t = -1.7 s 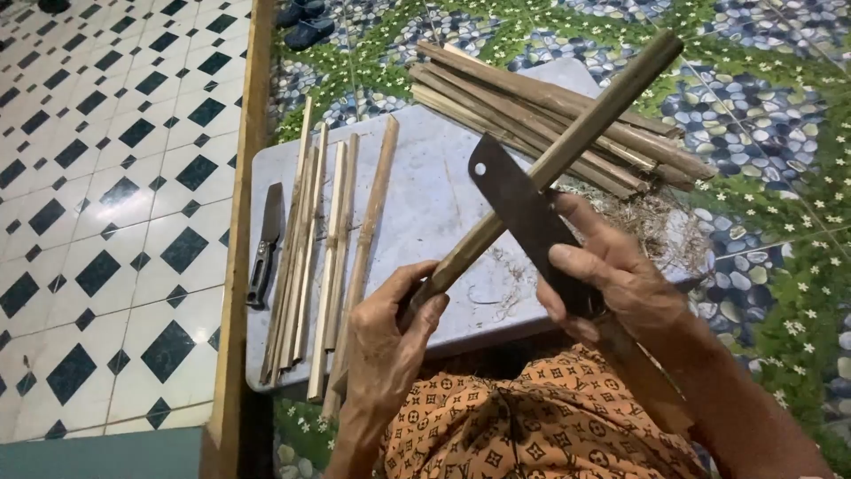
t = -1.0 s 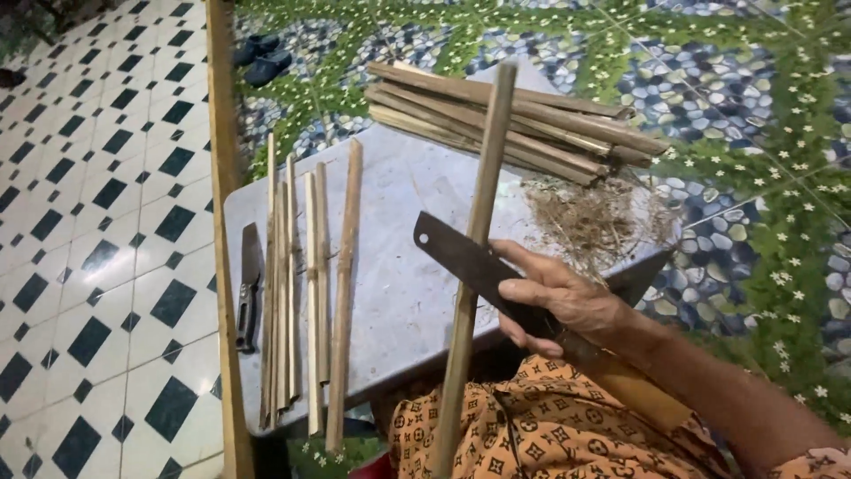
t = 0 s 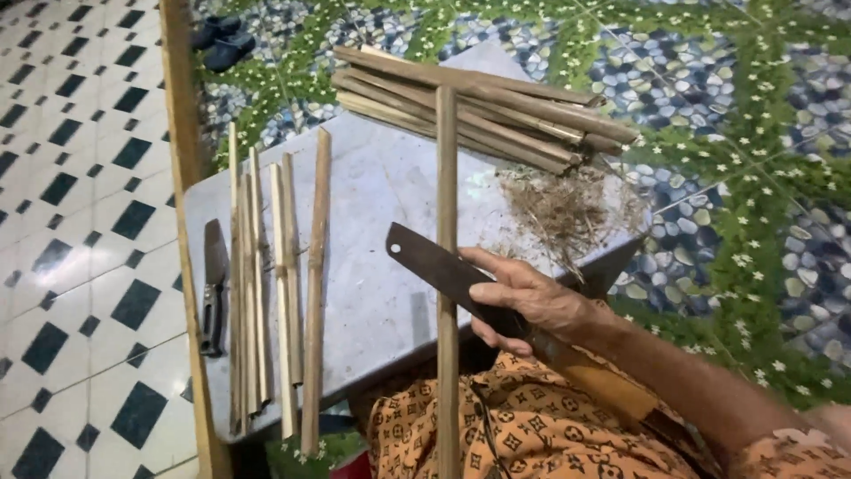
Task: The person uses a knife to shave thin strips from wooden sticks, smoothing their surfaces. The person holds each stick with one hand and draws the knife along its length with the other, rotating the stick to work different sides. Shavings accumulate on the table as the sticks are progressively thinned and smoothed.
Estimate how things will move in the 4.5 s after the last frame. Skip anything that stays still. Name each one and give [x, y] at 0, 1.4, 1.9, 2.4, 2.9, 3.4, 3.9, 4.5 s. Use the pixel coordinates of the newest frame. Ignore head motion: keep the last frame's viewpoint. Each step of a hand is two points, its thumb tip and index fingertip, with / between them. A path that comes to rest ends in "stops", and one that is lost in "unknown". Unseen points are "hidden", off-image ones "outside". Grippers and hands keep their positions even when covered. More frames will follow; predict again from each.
dark cleaver with wooden handle: [521, 323] [511, 352] [516, 350] [536, 312] [591, 242] [522, 333] [533, 310] [536, 354]
flat bamboo stick: [447, 293] [434, 274] [442, 268] [431, 282] [418, 298] [426, 293] [429, 295] [326, 220]
left hand: outside/[267, 338] [416, 326]/[413, 299] [415, 329]/[410, 305] [402, 339]/[399, 314] [379, 364]/[377, 336] [400, 342]/[397, 325] [398, 350]/[397, 328] [330, 320]/[325, 298]
right hand: [478, 291]/[444, 259] [471, 331]/[439, 276] [478, 327]/[444, 275] [506, 286]/[473, 245] [558, 215]/[534, 193] [485, 304]/[453, 260] [507, 283]/[474, 245] [481, 320]/[454, 274]

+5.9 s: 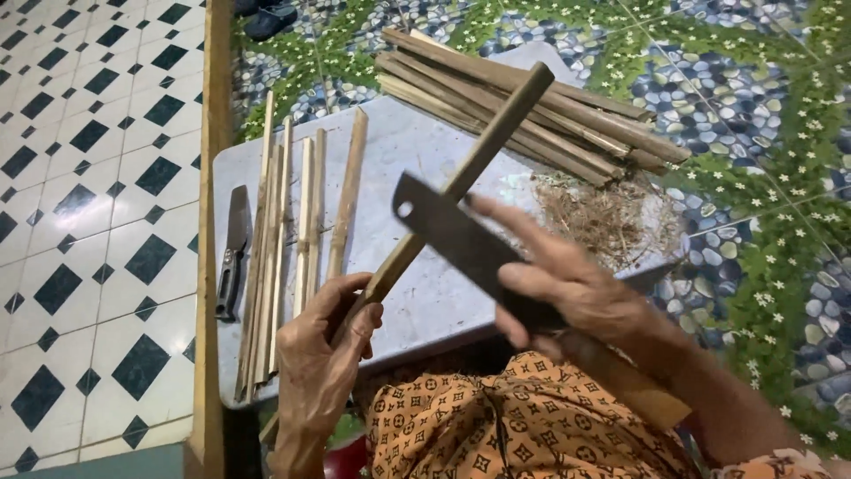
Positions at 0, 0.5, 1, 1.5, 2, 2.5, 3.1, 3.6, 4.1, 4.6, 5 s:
dark cleaver with wooden handle: [535, 309] [513, 345] [519, 327] [529, 326] [533, 315] [542, 308] [612, 228] [530, 328] [541, 304] [551, 304] [555, 302]
flat bamboo stick: [406, 253] [417, 258] [411, 259] [412, 270] [408, 274] [398, 272] [400, 288] [396, 275] [407, 277] [411, 278] [408, 285]
left hand: [374, 309]/[367, 277] [376, 312]/[372, 287] [378, 310]/[369, 279] [387, 313]/[372, 279] [387, 314]/[375, 281] [379, 311]/[364, 280] [378, 325]/[370, 292] [373, 313]/[362, 281] [388, 316]/[374, 283] [389, 318]/[377, 283] [394, 317]/[383, 280]
right hand: [506, 272]/[472, 201] [476, 313]/[433, 249] [484, 303]/[439, 245] [491, 299]/[451, 241] [500, 270]/[476, 221] [507, 265]/[469, 215] [602, 171]/[563, 129] [492, 290]/[446, 243] [513, 274]/[473, 228] [516, 270]/[479, 225] [524, 265]/[489, 215]

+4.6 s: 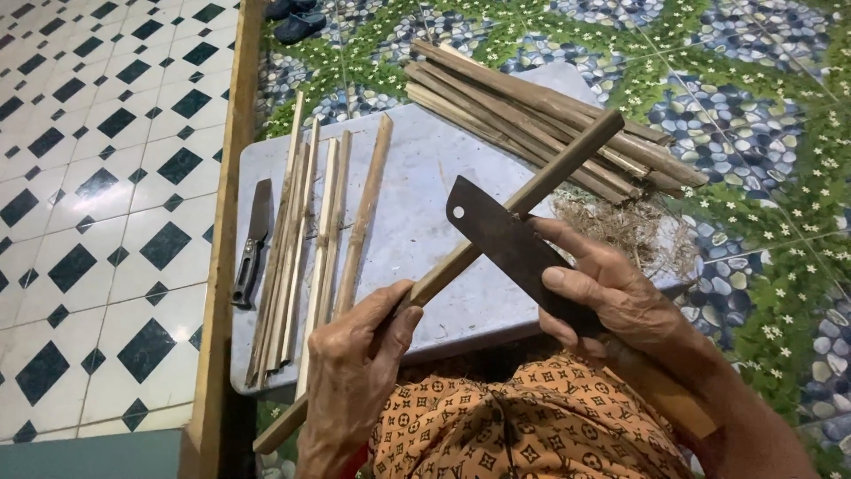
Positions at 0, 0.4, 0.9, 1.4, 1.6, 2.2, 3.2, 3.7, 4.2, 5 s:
dark cleaver with wooden handle: [576, 313] [579, 312] [740, 212] [572, 306] [536, 350] [546, 339] [537, 347] [590, 267] [536, 333] [572, 298]
flat bamboo stick: [437, 279] [434, 286] [439, 306] [417, 282] [418, 288] [429, 291] [436, 298] [412, 294] [411, 295] [422, 292]
left hand: [415, 316]/[404, 281] [420, 315]/[410, 279] [425, 333]/[415, 299] [402, 310]/[397, 287] [403, 309]/[408, 294] [416, 311]/[412, 283] [416, 320]/[420, 292] [408, 317]/[402, 292] [409, 315]/[396, 288] [408, 312]/[402, 286]
right hand: [545, 277]/[509, 232] [551, 273]/[518, 224] [721, 158]/[707, 119] [545, 256]/[513, 226] [495, 312]/[453, 286] [504, 302]/[469, 299] [499, 312]/[459, 305] [568, 229]/[543, 249] [510, 290]/[475, 284] [542, 249]/[515, 258]

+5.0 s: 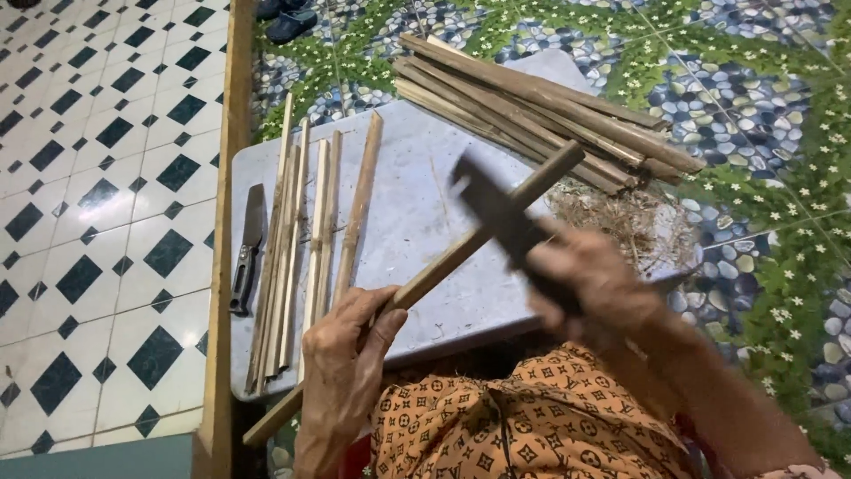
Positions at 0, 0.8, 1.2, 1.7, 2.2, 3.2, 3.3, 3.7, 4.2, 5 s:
dark cleaver with wooden handle: [565, 293] [597, 254] [577, 274] [622, 238] [539, 315] [532, 317] [511, 345] [592, 257] [519, 325] [549, 283]
left hand: [400, 313]/[394, 286] [389, 319]/[385, 286] [395, 325]/[394, 293] [384, 322]/[386, 284] [409, 333]/[401, 282] [400, 319]/[389, 270] [410, 319]/[397, 275] [404, 335]/[401, 288] [400, 306]/[392, 279] [390, 309]/[385, 276]
right hand: [532, 244]/[507, 253] [574, 212]/[548, 212] [563, 216]/[545, 234] [610, 187]/[594, 201] [511, 283]/[485, 279] [501, 272]/[478, 278] [473, 309]/[445, 305] [573, 203]/[545, 217] [487, 285]/[471, 293] [523, 236]/[500, 249]

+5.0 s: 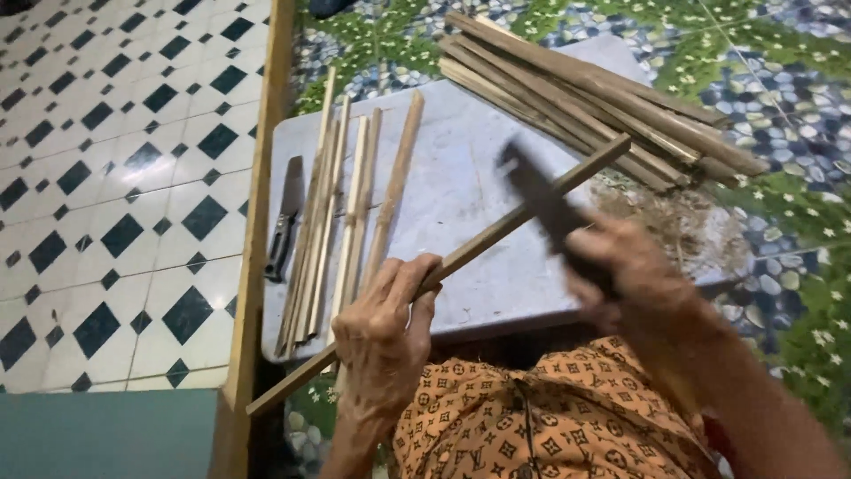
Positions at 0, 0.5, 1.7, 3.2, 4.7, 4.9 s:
dark cleaver with wooden handle: [598, 277] [657, 237] [636, 259] [559, 342] [668, 235] [660, 235]
flat bamboo stick: [439, 271] [454, 272] [452, 255] [464, 263] [413, 270] [401, 270]
left hand: [430, 288]/[430, 255] [444, 286]/[441, 256] [426, 271]/[433, 246] [431, 292]/[434, 271] [409, 276]/[399, 258] [393, 269]/[388, 254]
right hand: [576, 227]/[548, 239] [639, 180]/[621, 180] [614, 205]/[580, 164] [521, 293]/[484, 248] [624, 213]/[632, 202] [611, 215]/[616, 190]

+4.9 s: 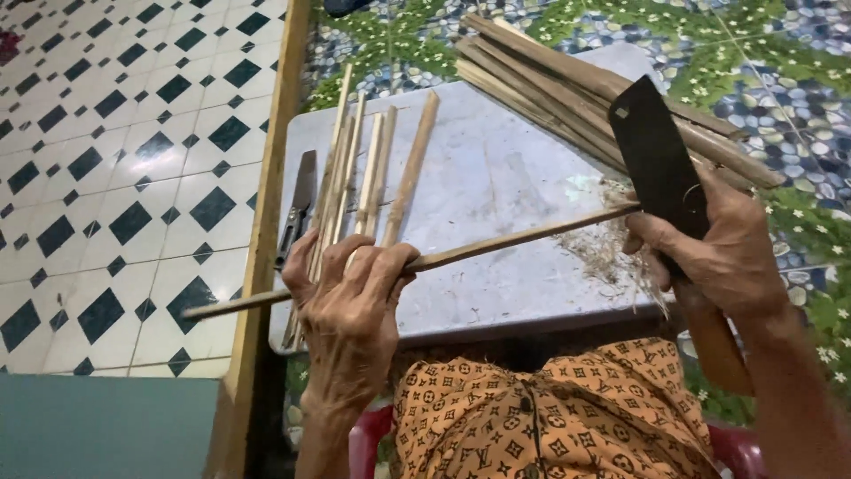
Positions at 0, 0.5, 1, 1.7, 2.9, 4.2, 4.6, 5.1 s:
dark cleaver with wooden handle: [681, 239] [672, 232] [677, 248] [592, 360] [595, 331] [679, 291] [661, 322] [613, 389]
flat bamboo stick: [419, 263] [389, 264] [446, 207] [436, 253] [514, 258] [483, 275] [492, 307] [491, 315]
left hand: [411, 262]/[409, 247] [387, 248]/[379, 246] [372, 270]/[369, 218] [423, 248]/[416, 216] [480, 292]/[485, 282] [469, 295]/[474, 277] [483, 320]/[483, 298] [489, 323]/[494, 315]
right hand: [632, 218]/[638, 193] [624, 221]/[638, 205] [622, 234]/[659, 225] [553, 350]/[550, 335] [563, 300]/[528, 237] [654, 240]/[622, 179] [642, 260]/[607, 232] [581, 345]/[536, 280]

